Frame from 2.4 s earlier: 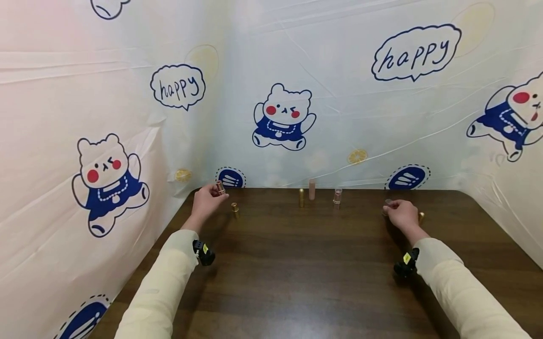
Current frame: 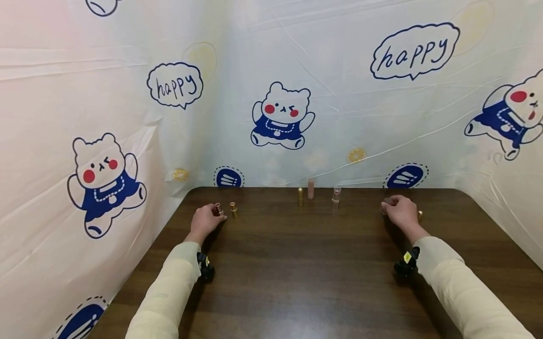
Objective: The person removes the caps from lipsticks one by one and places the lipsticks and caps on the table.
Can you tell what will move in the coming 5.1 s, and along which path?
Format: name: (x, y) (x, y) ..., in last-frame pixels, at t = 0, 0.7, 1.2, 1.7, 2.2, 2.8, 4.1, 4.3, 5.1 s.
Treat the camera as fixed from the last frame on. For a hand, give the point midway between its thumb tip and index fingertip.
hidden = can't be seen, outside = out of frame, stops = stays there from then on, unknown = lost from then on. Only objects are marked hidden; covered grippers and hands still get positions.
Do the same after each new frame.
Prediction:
left hand: (213, 216) (213, 217) (213, 218) (213, 217) (214, 217) (213, 216) (214, 205) (214, 202) (234, 194)
right hand: (380, 202) (368, 189) (345, 190) (335, 192) (328, 194) (327, 194) (333, 193) stops

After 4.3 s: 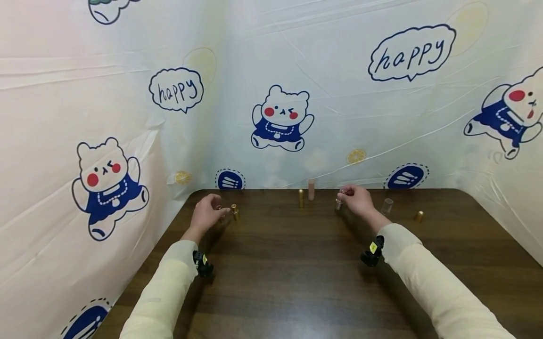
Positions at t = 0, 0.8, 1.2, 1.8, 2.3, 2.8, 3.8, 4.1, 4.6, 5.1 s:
rose-gold lipstick with clear base: (339, 202) (337, 203) (332, 203) (324, 207) (317, 211) (313, 213) (308, 214) stops
clear lipstick cap: (340, 195) (341, 195) (335, 196) (328, 199) (322, 203) (318, 205) (314, 209) stops
left hand: (216, 204) (235, 196) (250, 196) (272, 200) (286, 207) (297, 213) (304, 219) stops
right hand: (333, 194) (334, 193) (329, 194) (321, 197) (314, 200) (310, 202) (305, 206) stops

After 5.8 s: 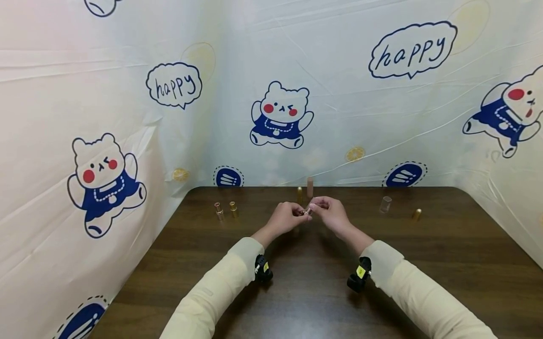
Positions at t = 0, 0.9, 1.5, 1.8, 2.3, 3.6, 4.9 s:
rose-gold lipstick with clear base: (305, 213) (305, 211) (293, 209) (290, 208) (287, 207) (278, 200) (275, 200)
clear lipstick cap: (311, 207) (311, 205) (326, 196) (325, 197) (331, 198) (353, 206) (368, 217)
left hand: (301, 218) (301, 217) (286, 218) (284, 217) (281, 213) (272, 206) (269, 206)
right hand: (304, 204) (303, 203) (321, 192) (320, 192) (325, 193) (348, 199) (362, 211)

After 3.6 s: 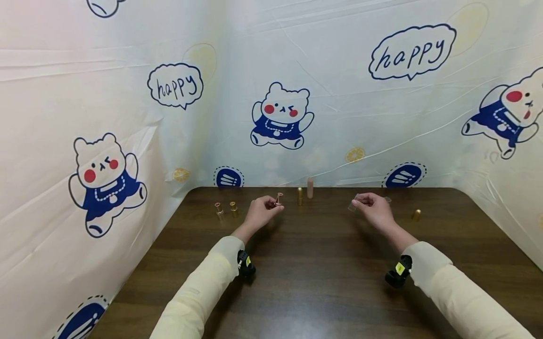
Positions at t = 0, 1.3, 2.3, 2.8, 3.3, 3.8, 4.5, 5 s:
rose-gold lipstick with clear base: (278, 201) (275, 201) (266, 200) (263, 199) (262, 199) (262, 201) stops
clear lipstick cap: (353, 206) (368, 218) (373, 221) (373, 221) (373, 221) (373, 221) (373, 216) (373, 216)
left hand: (273, 207) (269, 207) (262, 204) (258, 203) (257, 203) stops
right hand: (348, 200) (362, 211) (365, 217) (365, 217) (365, 218) (366, 213) (359, 203) (347, 195)

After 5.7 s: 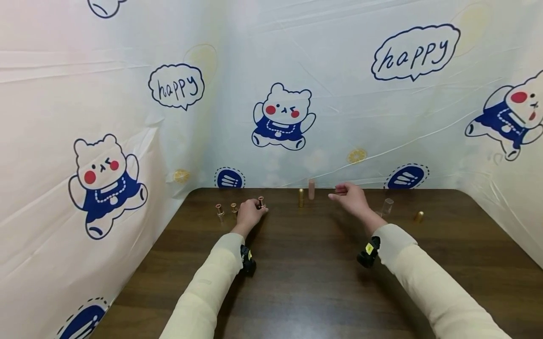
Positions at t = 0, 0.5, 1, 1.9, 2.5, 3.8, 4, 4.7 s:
left hand: (257, 209) (257, 209) (257, 210) (256, 210) (258, 206) (265, 189) (271, 188) (293, 197)
right hand: (326, 191) (313, 187) (308, 184) (301, 187) (305, 185) (309, 185) (308, 186) (304, 190)

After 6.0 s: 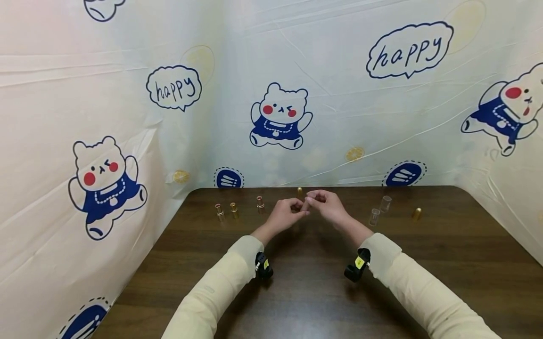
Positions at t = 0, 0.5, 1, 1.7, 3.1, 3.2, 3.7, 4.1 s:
slim pink lipstick: (303, 208) (304, 210) (304, 212) (304, 211) (297, 209) (293, 208) (288, 207) (282, 206)
frosted pink lipstick cap: (307, 200) (308, 202) (308, 205) (308, 205) (319, 192) (324, 189) (323, 192) (329, 192)
left hand: (300, 211) (299, 214) (298, 217) (298, 216) (289, 216) (286, 216) (281, 214) (275, 213)
right hand: (300, 197) (300, 200) (300, 203) (301, 202) (311, 188) (318, 185) (316, 188) (321, 189)

